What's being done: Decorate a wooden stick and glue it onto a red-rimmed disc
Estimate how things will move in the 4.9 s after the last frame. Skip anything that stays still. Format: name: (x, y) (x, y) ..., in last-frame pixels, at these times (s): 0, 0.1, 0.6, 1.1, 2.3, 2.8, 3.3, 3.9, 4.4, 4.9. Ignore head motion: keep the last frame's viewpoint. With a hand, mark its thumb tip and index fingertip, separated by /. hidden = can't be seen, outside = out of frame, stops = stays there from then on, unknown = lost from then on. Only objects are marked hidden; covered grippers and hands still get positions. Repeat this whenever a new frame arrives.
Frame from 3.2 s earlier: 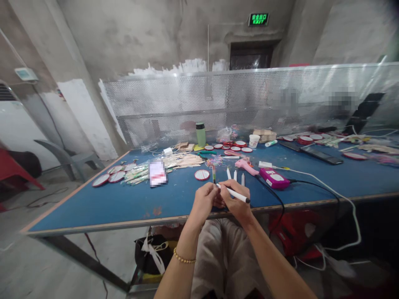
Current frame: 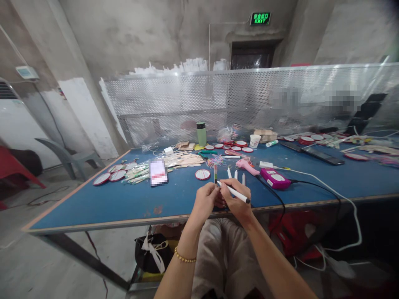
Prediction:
white marker with black end: (236, 193) (235, 192) (234, 193) (236, 194) (236, 194) (236, 194) (237, 193) (237, 194) (237, 194) (263, 187)
right hand: (224, 183)/(219, 185) (223, 183)/(218, 185) (223, 183)/(219, 186) (224, 183)/(219, 186) (224, 184)/(219, 188) (224, 184)/(220, 187) (226, 184)/(220, 187) (225, 184)/(220, 187) (225, 183)/(220, 186) (245, 175)/(240, 172)

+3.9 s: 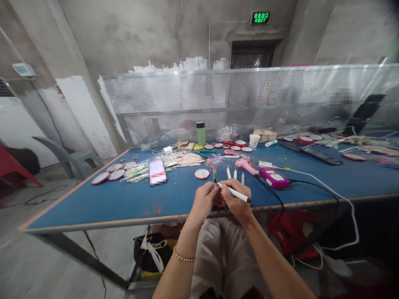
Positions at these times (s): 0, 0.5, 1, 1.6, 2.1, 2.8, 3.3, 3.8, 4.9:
white marker with black end: (236, 194) (236, 193) (258, 188) (248, 191) (249, 188) (251, 185) stops
white marker with green end: (228, 173) (228, 173) (228, 173) (228, 173) (229, 171) (237, 176) stops
left hand: (224, 185)/(218, 193) (224, 185)/(219, 192) (222, 184)/(219, 191) (223, 183)/(214, 188) (222, 185)/(215, 189) (223, 185)/(215, 188) (223, 186)/(217, 190) (218, 182)/(212, 187) (221, 182)/(214, 178)
right hand: (224, 183)/(219, 187) (224, 183)/(219, 185) (244, 174)/(240, 172) (249, 186)/(247, 188) (228, 184)/(224, 180) (236, 165)/(237, 168) (230, 166)/(230, 169) (222, 161)/(222, 163) (211, 181)/(216, 187)

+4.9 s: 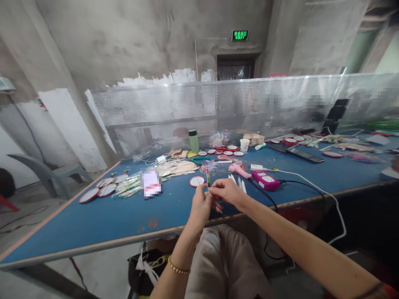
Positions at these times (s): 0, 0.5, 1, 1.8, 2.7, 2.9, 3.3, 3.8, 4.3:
wooden stick with colored stripes: (208, 184) (211, 192) stops
pink hot glue gun: (239, 169) (239, 169) (239, 169) (236, 168) (237, 180) (234, 185) (237, 186) stops
left hand: (216, 189)/(210, 186) (212, 206)/(214, 206) (223, 212)/(221, 208) (221, 215)/(222, 202) (223, 216)/(221, 202) (223, 217)/(222, 204) (223, 219)/(223, 203) (225, 217)/(221, 202) (225, 216)/(221, 203)
right hand: (207, 189)/(212, 194) (213, 194)/(215, 200) (224, 175)/(226, 179) (239, 170)/(240, 168) (232, 183)/(235, 193) (230, 191)/(233, 202) (236, 193)/(240, 209) (233, 192)/(240, 209) (236, 196)/(244, 212)

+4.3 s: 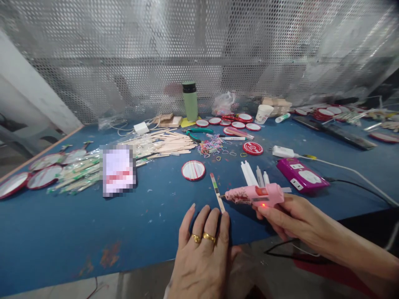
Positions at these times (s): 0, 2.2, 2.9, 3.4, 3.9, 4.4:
pink hot glue gun: (261, 197) (266, 203) (299, 190) (261, 151) (248, 146) (252, 148)
left hand: (236, 240)/(229, 215) (238, 241)/(229, 215) (235, 237)/(228, 215) (229, 234)/(227, 214) (228, 234)/(225, 212) (225, 234)/(225, 212)
right hand: (256, 208)/(264, 227) (262, 217)/(269, 233) (287, 200)/(282, 220) (269, 160)/(268, 159) (259, 148)/(257, 145) (258, 146)/(264, 146)

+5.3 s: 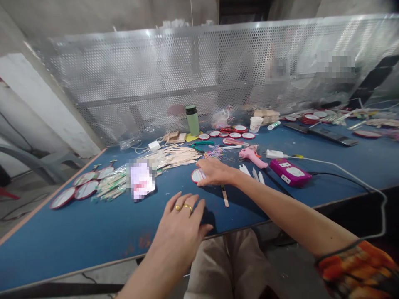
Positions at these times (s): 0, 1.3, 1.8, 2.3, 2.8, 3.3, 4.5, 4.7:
red-rimmed striped disc: (199, 176) (230, 211) (226, 201) stops
left hand: (205, 220)/(206, 204) (220, 216)/(224, 199) (215, 206)/(223, 192) (213, 210)/(224, 192) (214, 215)/(224, 193) (216, 216)/(224, 195) (216, 213)/(225, 195) (216, 212)/(225, 196)
right hand: (198, 184)/(197, 168) (238, 221)/(233, 197) (228, 215)/(228, 186) (228, 212)/(229, 190) (228, 210)/(230, 192) (228, 209)/(230, 191) (227, 210)/(228, 188) (226, 209)/(228, 188)

